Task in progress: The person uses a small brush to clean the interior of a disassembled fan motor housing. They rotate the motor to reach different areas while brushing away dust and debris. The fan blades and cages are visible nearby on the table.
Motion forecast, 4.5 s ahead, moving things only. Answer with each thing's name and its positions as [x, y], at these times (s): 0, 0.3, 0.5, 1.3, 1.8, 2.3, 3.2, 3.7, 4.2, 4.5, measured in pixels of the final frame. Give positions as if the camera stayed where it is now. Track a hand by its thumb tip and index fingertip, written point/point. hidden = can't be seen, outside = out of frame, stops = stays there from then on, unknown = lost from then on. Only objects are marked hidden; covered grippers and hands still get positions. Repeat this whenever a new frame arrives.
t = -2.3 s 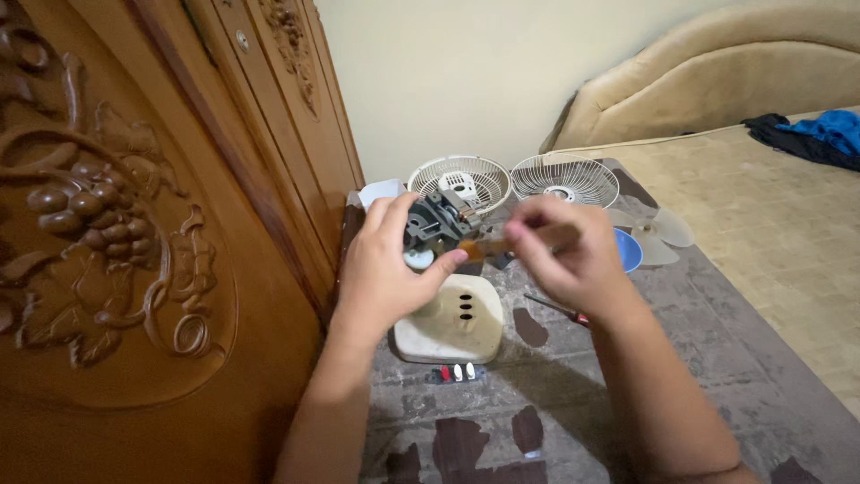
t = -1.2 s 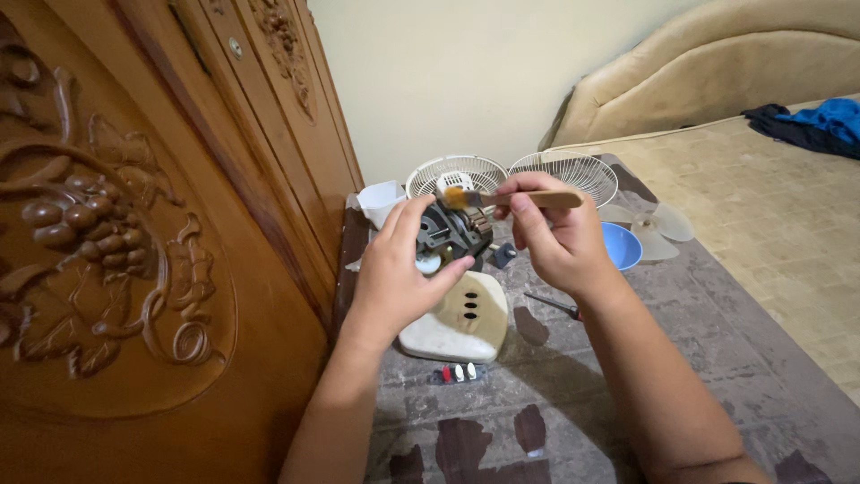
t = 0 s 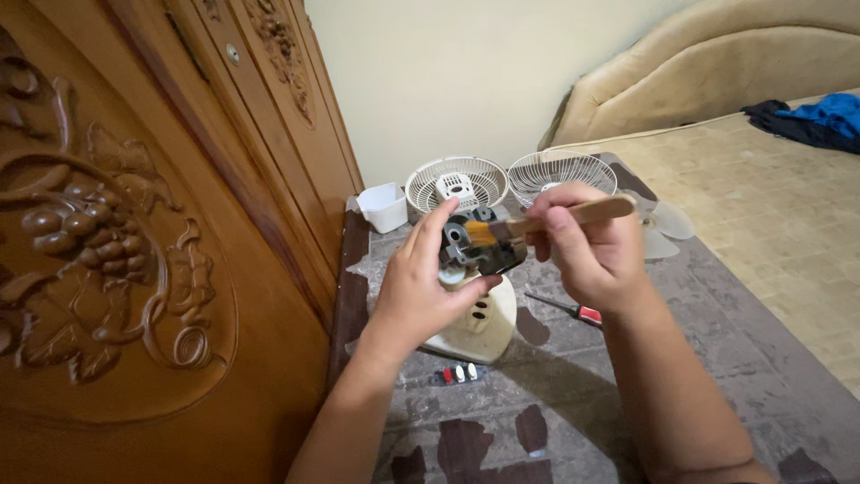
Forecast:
small wooden-handled brush: [544, 222] [520, 227] [517, 223] [521, 230] [525, 222] [531, 217] [536, 221] [541, 231] [550, 228] [548, 227]
left hand: [495, 280]/[453, 198] [496, 282]/[452, 198] [500, 286]/[454, 200] [501, 288]/[459, 204] [503, 291]/[463, 207] [503, 293]/[467, 208] stops
right hand: [551, 212]/[536, 217] [521, 220]/[510, 227] [516, 223]/[508, 223] [511, 234]/[505, 235] [521, 220]/[517, 215] [537, 212]/[518, 213] [532, 219]/[515, 220] [551, 238]/[531, 236] [560, 226]/[535, 232] [556, 221]/[535, 227]

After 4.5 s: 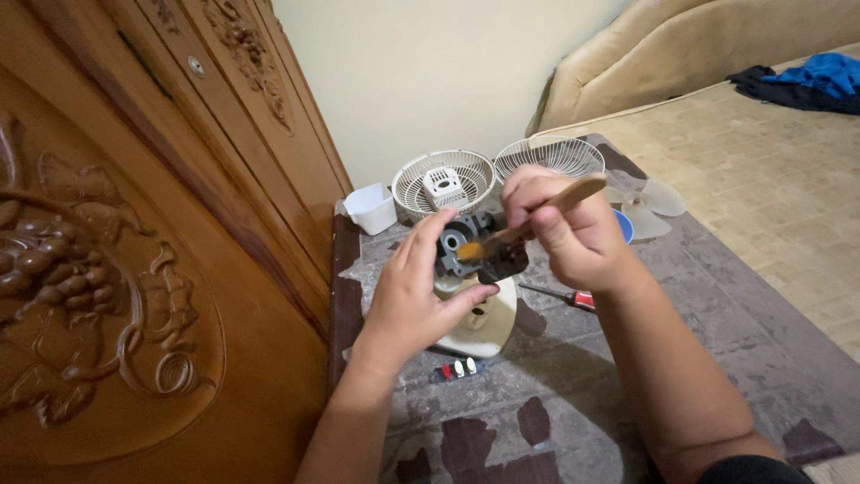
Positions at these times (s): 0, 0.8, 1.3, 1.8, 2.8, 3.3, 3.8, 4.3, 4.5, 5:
small wooden-handled brush: [529, 223] [526, 223] [526, 233] [532, 227] [537, 241] [534, 242] [519, 254] [534, 244] [530, 242] [544, 235]
right hand: [536, 217]/[517, 223] [540, 222]/[516, 223] [529, 231]/[514, 236] [549, 227]/[518, 232] [536, 236]/[518, 245] [529, 248]/[514, 242] [509, 274]/[511, 256] [527, 255]/[518, 242] [521, 254]/[516, 243] [534, 234]/[524, 232]

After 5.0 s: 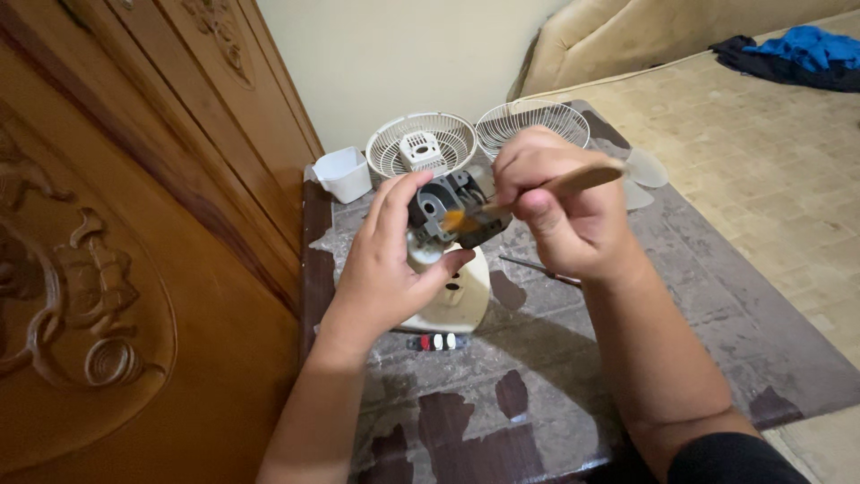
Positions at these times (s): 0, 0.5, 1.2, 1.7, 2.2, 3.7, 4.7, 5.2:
fan body with exposed motor and cream base: [438, 239] [416, 234] [370, 235] [369, 239] [361, 240] [355, 245] [338, 268] [340, 269]
small wooden-handled brush: [527, 200] [479, 198] [449, 208] [448, 212] [429, 223] [411, 256] [404, 277] [403, 258]
left hand: [469, 256]/[426, 174] [444, 238]/[398, 172] [397, 215]/[341, 206] [346, 177]/[361, 147] [313, 201]/[334, 165] [315, 188]/[335, 173] [337, 288]/[299, 181] [344, 304]/[308, 182]
right hand: [516, 198]/[505, 197] [469, 206]/[466, 198] [446, 205]/[431, 201] [444, 211]/[433, 213] [422, 227]/[411, 223] [402, 260]/[386, 250] [396, 280]/[381, 278] [395, 257]/[384, 256]

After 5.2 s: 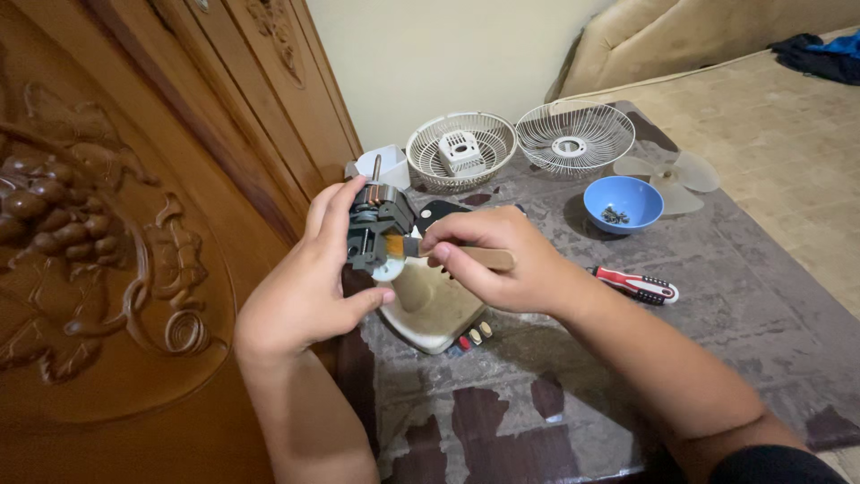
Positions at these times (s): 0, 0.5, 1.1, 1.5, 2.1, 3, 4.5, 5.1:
small wooden-handled brush: [447, 253] [444, 258] [451, 266] [441, 267] [445, 265] [450, 256] [466, 257] [460, 262]
left hand: [388, 295]/[361, 177] [396, 288]/[357, 175] [395, 288]/[358, 174] [382, 287]/[355, 174] [404, 281]/[362, 175] [410, 273]/[367, 177] [408, 286]/[363, 177] [409, 287]/[361, 177]
right hand: [440, 250]/[428, 250] [435, 263]/[431, 259] [437, 268]/[432, 265] [428, 278]/[419, 264] [430, 274]/[423, 265] [437, 257]/[431, 261] [453, 244]/[452, 262] [449, 250]/[451, 271]

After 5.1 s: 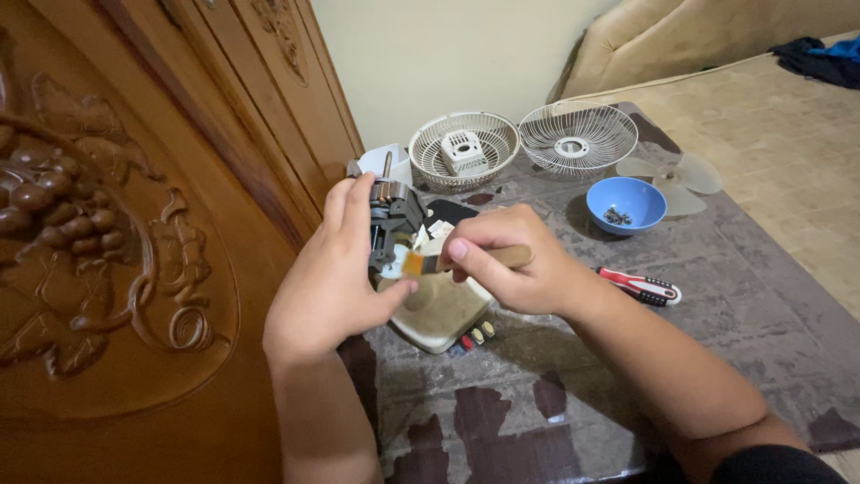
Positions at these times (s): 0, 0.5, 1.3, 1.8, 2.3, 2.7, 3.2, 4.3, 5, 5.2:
small wooden-handled brush: [465, 259] [461, 264] [462, 260] [459, 257] [465, 273] [453, 258] [452, 259] [467, 253] [464, 262] [458, 278]
right hand: [454, 247]/[455, 269] [450, 247]/[447, 271] [450, 248]/[450, 269] [450, 246]/[440, 257] [455, 280]/[449, 274] [441, 251]/[440, 262] [448, 258]/[451, 270] [456, 254]/[459, 254] [451, 268]/[456, 265] [442, 293]/[449, 285]

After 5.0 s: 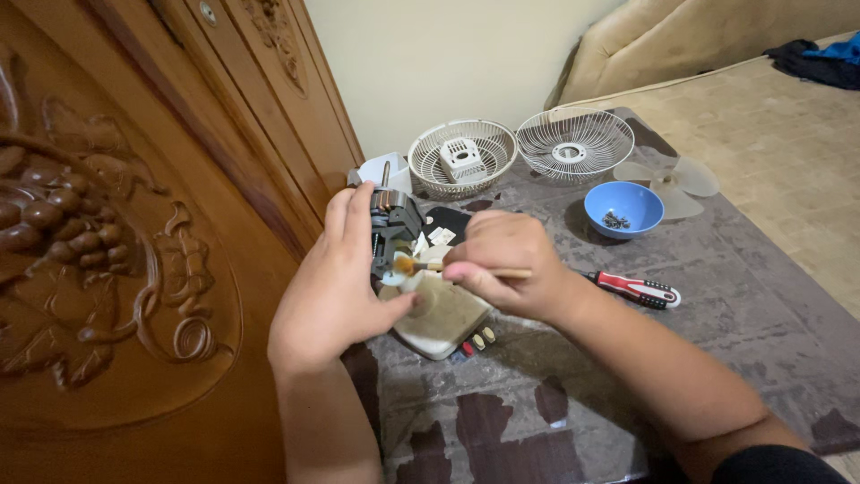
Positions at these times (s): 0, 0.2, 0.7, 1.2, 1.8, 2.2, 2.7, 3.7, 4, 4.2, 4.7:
fan body with exposed motor and cream base: [392, 262] [396, 260] [396, 260] [396, 259] [394, 259] [386, 257] [390, 261] [391, 259] [388, 259] [384, 265] [409, 269]
small wooden-handled brush: [461, 269] [455, 284] [458, 281] [461, 275] [454, 278] [453, 275] [471, 260] [481, 300] [481, 291] [481, 292] [521, 243]
switch unit with red and white buttons: [476, 343] [476, 343] [476, 343] [476, 343] [476, 343] [476, 343] [476, 343] [469, 341] [463, 335] [468, 333] [509, 273]
left hand: [417, 297]/[367, 184] [414, 303]/[366, 182] [418, 300]/[366, 182] [419, 297]/[363, 182] [401, 291]/[360, 181] [382, 288]/[362, 178] [395, 295]/[365, 184] [421, 284]/[419, 260] [410, 266]/[404, 249] [408, 269]/[401, 255] [439, 278]/[427, 260]
right hand: [448, 275]/[453, 271] [439, 299]/[447, 292] [441, 295]/[447, 281] [449, 288]/[446, 271] [441, 297]/[438, 277] [441, 301]/[438, 278] [451, 280]/[454, 260] [465, 364]/[478, 319] [462, 363]/[473, 312] [464, 354]/[472, 309] [508, 298]/[513, 262]

